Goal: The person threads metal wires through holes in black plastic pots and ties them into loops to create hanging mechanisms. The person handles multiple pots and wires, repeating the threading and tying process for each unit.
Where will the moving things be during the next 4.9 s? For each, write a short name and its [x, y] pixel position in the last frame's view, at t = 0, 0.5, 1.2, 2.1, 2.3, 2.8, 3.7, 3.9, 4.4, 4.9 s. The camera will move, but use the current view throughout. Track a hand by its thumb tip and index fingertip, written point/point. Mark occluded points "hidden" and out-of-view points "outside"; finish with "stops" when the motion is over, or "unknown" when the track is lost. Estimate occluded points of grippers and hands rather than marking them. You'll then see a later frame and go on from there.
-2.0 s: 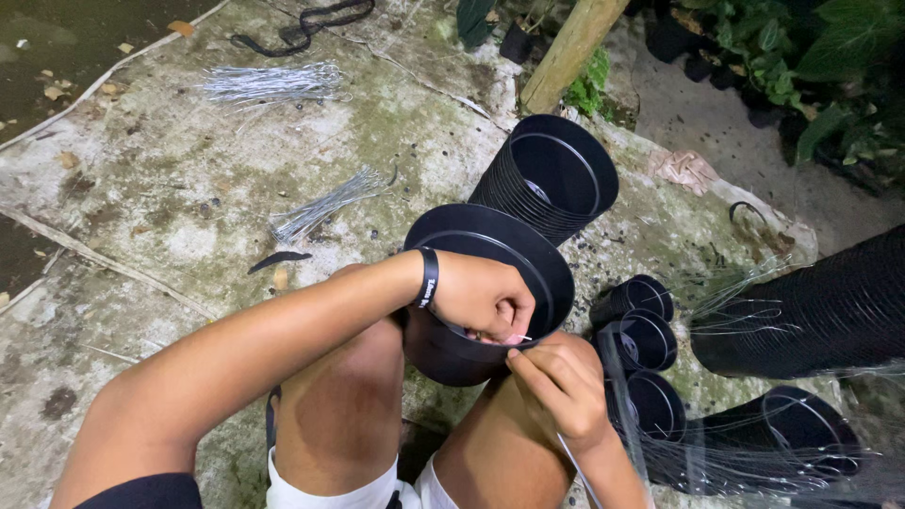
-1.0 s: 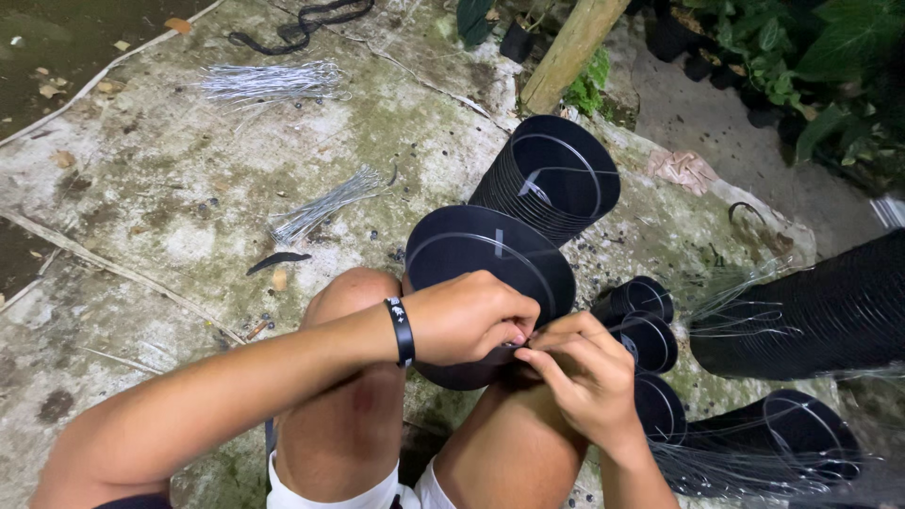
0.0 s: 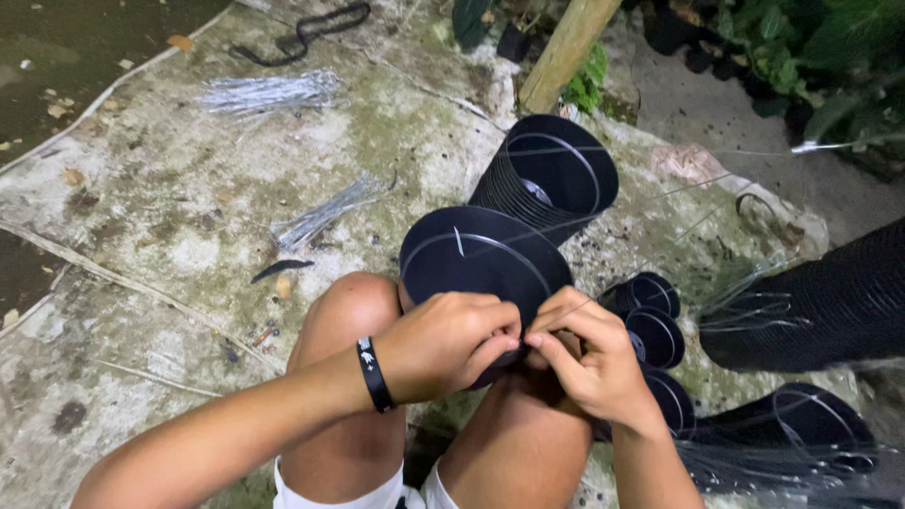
black plastic pot: [484, 287] [486, 282] [487, 288] [490, 287] [488, 287] [484, 287] [494, 276] [504, 241] [489, 220] [471, 232]
three-strand wire hanger: [679, 212] [668, 212] [596, 192] [559, 195] [554, 190] [569, 198] [499, 129] [502, 110] [453, 105] [309, 129]
left hand: [515, 346]/[507, 338] [515, 359]/[500, 357] [508, 364]/[505, 350] [501, 363]/[511, 352] [495, 374]/[515, 358] [500, 370]/[504, 360] [496, 294]/[485, 283] [488, 262]/[475, 258] [445, 251]/[437, 219] [413, 281]/[418, 240]
right hand: [535, 335]/[535, 336] [538, 337]/[539, 336] [526, 329]/[535, 333] [519, 319]/[526, 324] [522, 315]/[525, 322] [515, 330]/[519, 328] [504, 319]/[515, 305] [487, 291]/[497, 279] [452, 287]/[455, 271] [428, 311]/[438, 310]

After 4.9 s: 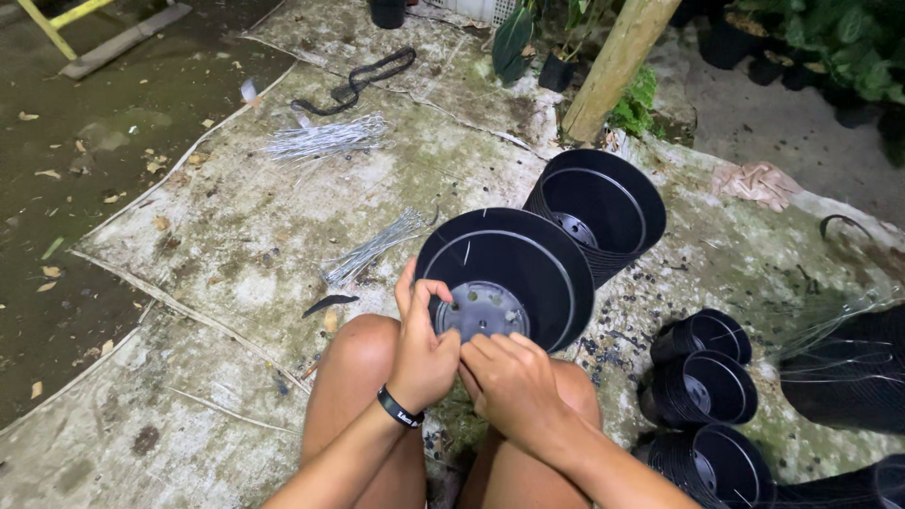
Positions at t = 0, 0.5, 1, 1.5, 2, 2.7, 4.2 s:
black plastic pot: [503, 284] [483, 285] [480, 314] [484, 309] [482, 292] [487, 279] [491, 331]
three-strand wire hanger: [346, 191] [378, 180] [424, 163] [435, 167] [424, 139] [435, 118] [539, 178]
left hand: [446, 332]/[451, 292] [404, 293]/[403, 247] [401, 274]/[400, 275] [412, 264]/[410, 271] [410, 244]/[412, 251] [412, 235]/[416, 223] [480, 350]/[473, 317]
right hand: [459, 366]/[469, 366] [482, 364]/[498, 321] [540, 350]/[557, 320] [523, 338]/[543, 303] [509, 349]/[526, 320] [521, 343]/[542, 320] [516, 347]/[497, 343]

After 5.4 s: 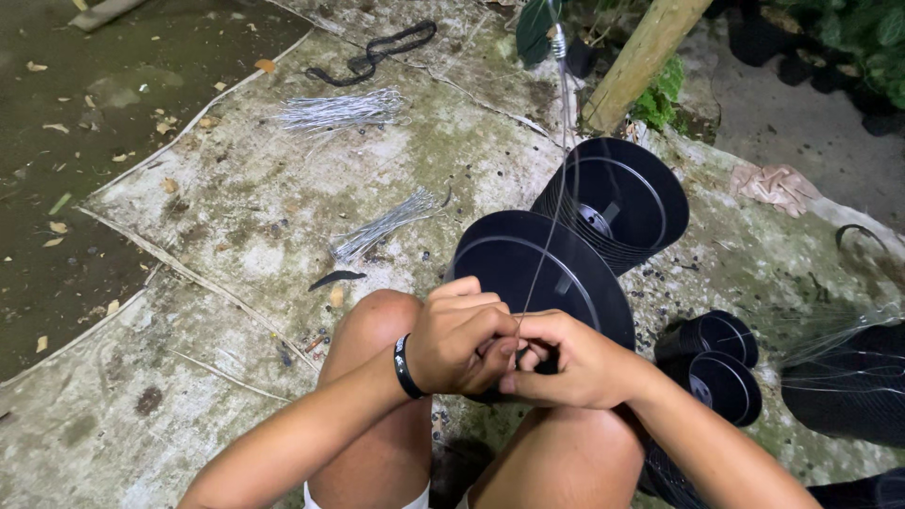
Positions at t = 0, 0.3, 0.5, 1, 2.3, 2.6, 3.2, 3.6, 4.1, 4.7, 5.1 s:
black plastic pot: [537, 307] [537, 306] [541, 306] [540, 311] [536, 310] [541, 320] [553, 323] [520, 343] [521, 349] [512, 353] [528, 348]
three-strand wire hanger: [559, 191] [557, 183] [563, 180] [516, 170] [489, 199] [506, 214] [527, 202] [666, 186] [730, 205] [755, 184] [656, 198]
left hand: [519, 339]/[504, 340] [515, 337]/[499, 338] [512, 337]/[497, 341] [496, 329]/[480, 335] [493, 341]/[482, 346] [495, 350]/[487, 354] [506, 348]/[502, 352] [417, 228]/[435, 213] [453, 208]/[482, 216] [462, 233]/[489, 239] [375, 187]/[386, 166]
right hand: [504, 390]/[496, 372] [508, 376]/[497, 368] [503, 369]/[496, 367] [497, 378]/[484, 362] [484, 412]/[499, 394] [488, 411]/[496, 395] [494, 403]/[507, 397] [580, 371]/[582, 360] [619, 382]/[610, 376] [634, 372]/[619, 368] [637, 374]/[653, 324]

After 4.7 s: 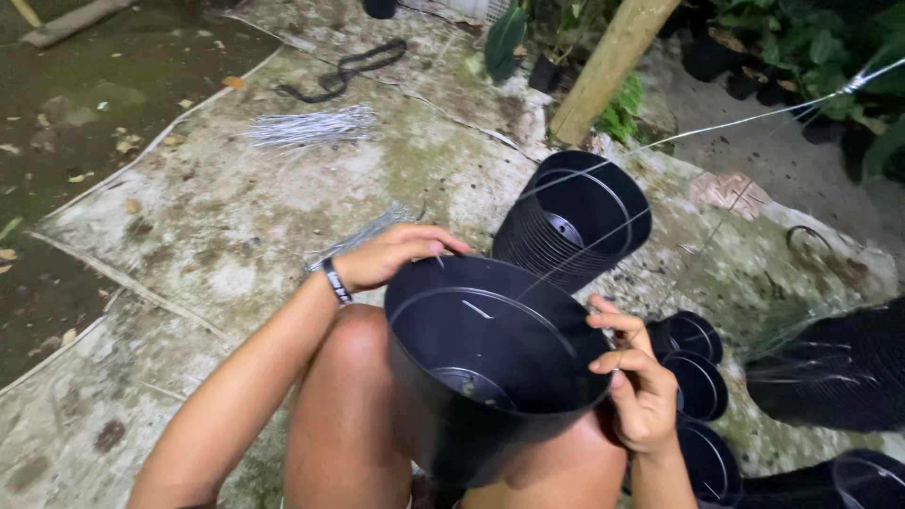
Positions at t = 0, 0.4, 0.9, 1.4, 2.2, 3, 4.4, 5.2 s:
black plastic pot: [492, 361] [508, 354] [508, 354] [508, 354] [479, 356] [478, 337] [481, 351] [485, 323]
three-strand wire hanger: [707, 191] [620, 206] [604, 167] [634, 176] [575, 168] [584, 203] [597, 178] [612, 126]
left hand: [439, 245]/[465, 250] [351, 202]/[361, 181] [651, 422]/[729, 403] [694, 306]/[830, 280] [384, 218]/[415, 198] [478, 235]/[479, 239] [482, 216]/[487, 228] [475, 182]/[486, 195]
right hand: [609, 372]/[594, 369] [611, 373]/[624, 325] [641, 420]/[656, 355] [656, 437]/[656, 385] [469, 388]/[486, 330] [557, 335]/[548, 318] [547, 341]/[537, 320] [568, 329]/[562, 311]

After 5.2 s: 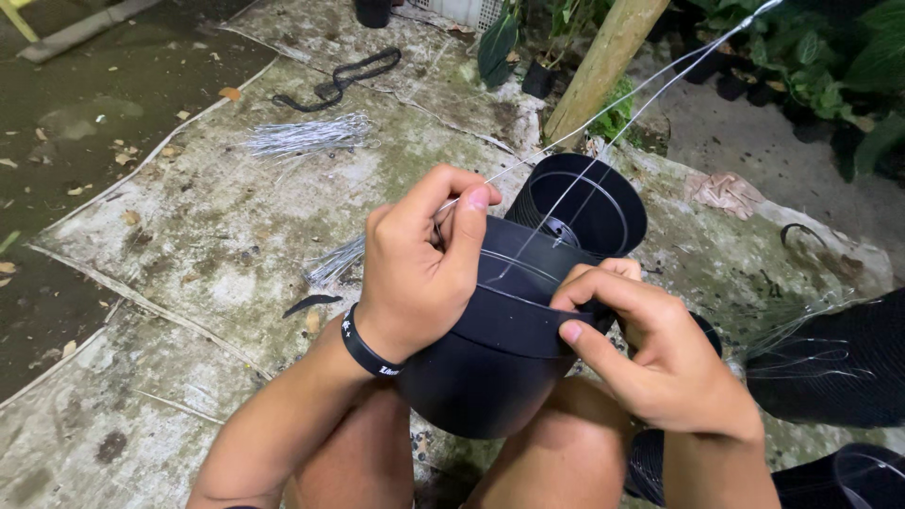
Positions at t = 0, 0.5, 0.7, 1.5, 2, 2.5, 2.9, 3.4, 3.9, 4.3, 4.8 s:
black plastic pot: [488, 328] [493, 327] [483, 339] [471, 344] [472, 347] [472, 345] [477, 341] [474, 350] [472, 348] stops
three-strand wire hanger: [608, 134] [605, 135] [566, 175] [545, 179] [556, 190] [568, 196] [601, 213] [611, 237] [615, 235] [619, 242] [626, 245]
left hand: [479, 190]/[489, 203] [480, 206]/[488, 213] [488, 260]/[495, 255] [511, 314]/[510, 286] [521, 321]/[520, 301] [516, 335]/[515, 315] [516, 332]/[511, 320] [514, 344]/[515, 331] [514, 357]/[514, 345] [516, 357]/[505, 344] [510, 363]/[494, 361]
right hand: [570, 333]/[563, 314] [560, 321]/[560, 306] [544, 322]/[544, 308] [512, 306]/[519, 302] [531, 309]/[533, 306] [560, 318]/[575, 302] [550, 362]/[564, 337] [546, 350]/[553, 338] [553, 357]/[547, 339] [546, 365]/[544, 352] [537, 361]/[537, 363]

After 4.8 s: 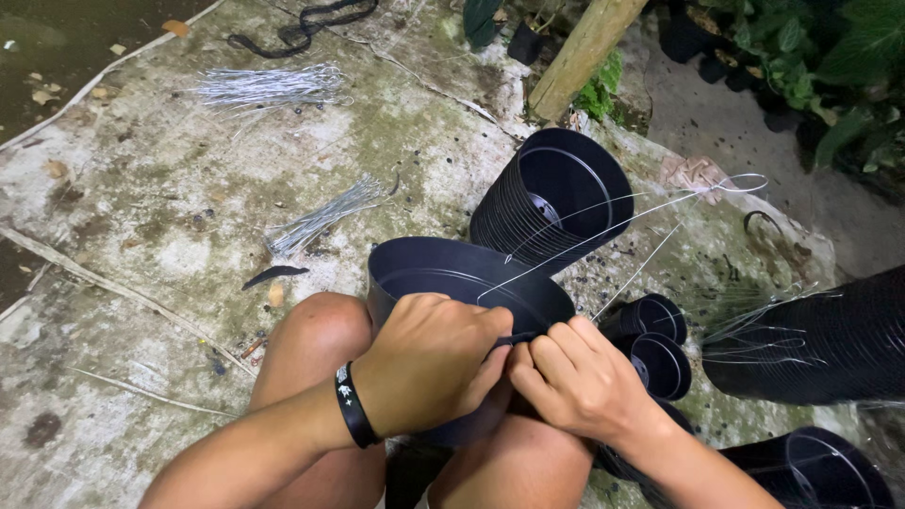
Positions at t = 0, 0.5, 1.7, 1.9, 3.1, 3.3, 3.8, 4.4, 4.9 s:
black plastic pot: [464, 335] [461, 334] [472, 301] [470, 277] [462, 329] [451, 334] [453, 346] [448, 349] [449, 354]
three-strand wire hanger: [629, 233] [620, 209] [666, 219] [679, 204] [614, 215] [559, 196] [536, 191] [545, 185] [549, 182]
left hand: [499, 355]/[482, 352] [503, 362]/[496, 337] [517, 390]/[500, 367] [514, 378]/[494, 369] [393, 415]/[393, 387] [423, 448]/[425, 435] [487, 481]/[456, 460] [541, 342]/[546, 327] [537, 347]/[543, 341]
right hand: [527, 352]/[528, 355] [536, 372]/[556, 336] [521, 364]/[543, 356] [520, 356]/[537, 342] [557, 380]/[561, 376] [563, 357]/[558, 339] [568, 322]/[564, 316] [570, 327]/[571, 319] [575, 328]/[574, 323]

